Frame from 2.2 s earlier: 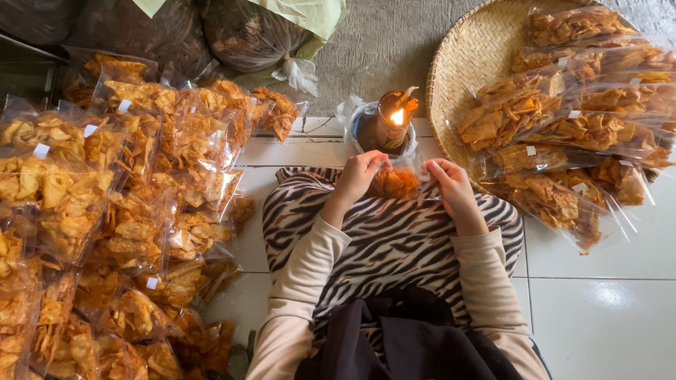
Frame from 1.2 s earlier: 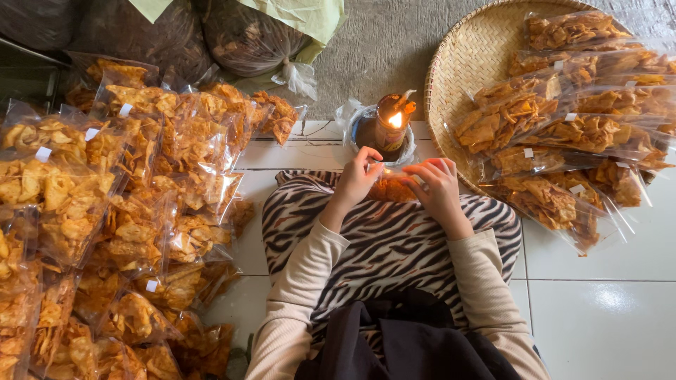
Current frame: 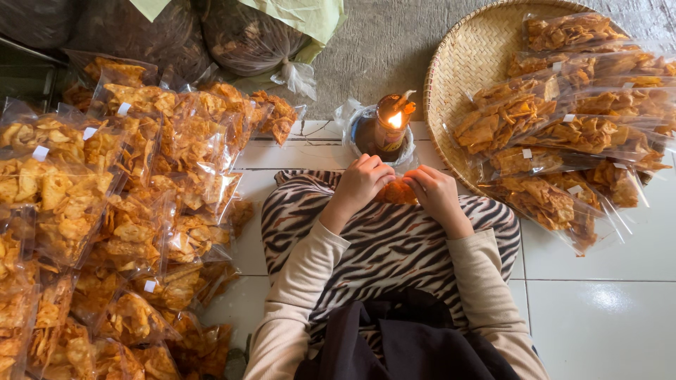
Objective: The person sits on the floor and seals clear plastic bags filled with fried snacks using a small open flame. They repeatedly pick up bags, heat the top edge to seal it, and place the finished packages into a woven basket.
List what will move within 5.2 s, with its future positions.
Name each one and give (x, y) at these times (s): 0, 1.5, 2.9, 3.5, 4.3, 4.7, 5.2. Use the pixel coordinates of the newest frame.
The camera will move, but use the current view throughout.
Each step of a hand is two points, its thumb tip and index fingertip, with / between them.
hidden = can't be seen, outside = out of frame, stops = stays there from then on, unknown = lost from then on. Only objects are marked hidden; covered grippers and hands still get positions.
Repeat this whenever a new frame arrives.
clear plastic bag of fried chips: (397, 190) (397, 196) (381, 202) (383, 195) (385, 195) (388, 193) (391, 192)
left hand: (395, 178)/(390, 175) (387, 193)/(381, 186) (387, 150)/(386, 153) (382, 144)/(378, 147) stops
right hand: (404, 179)/(408, 177) (408, 195)/(411, 194) (403, 147)/(401, 150) (403, 144)/(399, 149) (403, 141)/(401, 147) (409, 143)/(406, 146) (413, 144)/(412, 146)

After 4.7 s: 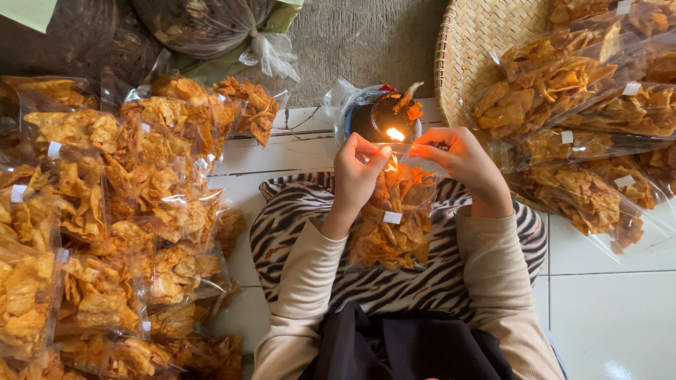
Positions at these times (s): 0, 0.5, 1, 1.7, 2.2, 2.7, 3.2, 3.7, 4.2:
clear plastic bag of fried chips: (394, 213) (398, 212) (401, 213) (403, 214) (405, 214) (408, 217) (408, 219) (415, 228) (416, 231)
left hand: (387, 149)/(374, 155) (390, 149)/(376, 154) (390, 149)/(377, 153) (391, 149)/(379, 153) (391, 148)/(381, 152) (393, 148)/(383, 154) (396, 152)/(385, 159) (403, 170)/(393, 172) (406, 174)/(397, 176)
right hand: (418, 151)/(415, 153) (423, 153)/(422, 153) (427, 154)/(426, 152) (434, 157)/(432, 155) (438, 159)/(437, 156) (442, 162)/(439, 160) (442, 164)/(436, 157) (437, 198)/(406, 161) (434, 209)/(401, 160)

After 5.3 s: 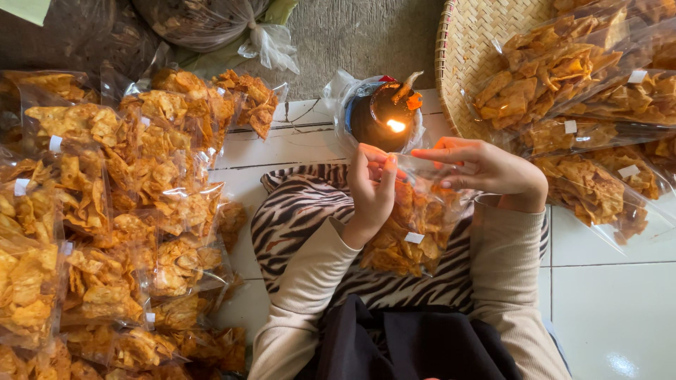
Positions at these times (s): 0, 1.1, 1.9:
clear plastic bag of fried chips: (414, 220) (394, 203) (389, 200)
left hand: (393, 157)/(385, 160) (387, 140)/(381, 146) (376, 139)/(369, 143)
right hand: (442, 192)/(413, 153) (415, 139)/(414, 146) (409, 136)/(408, 144)

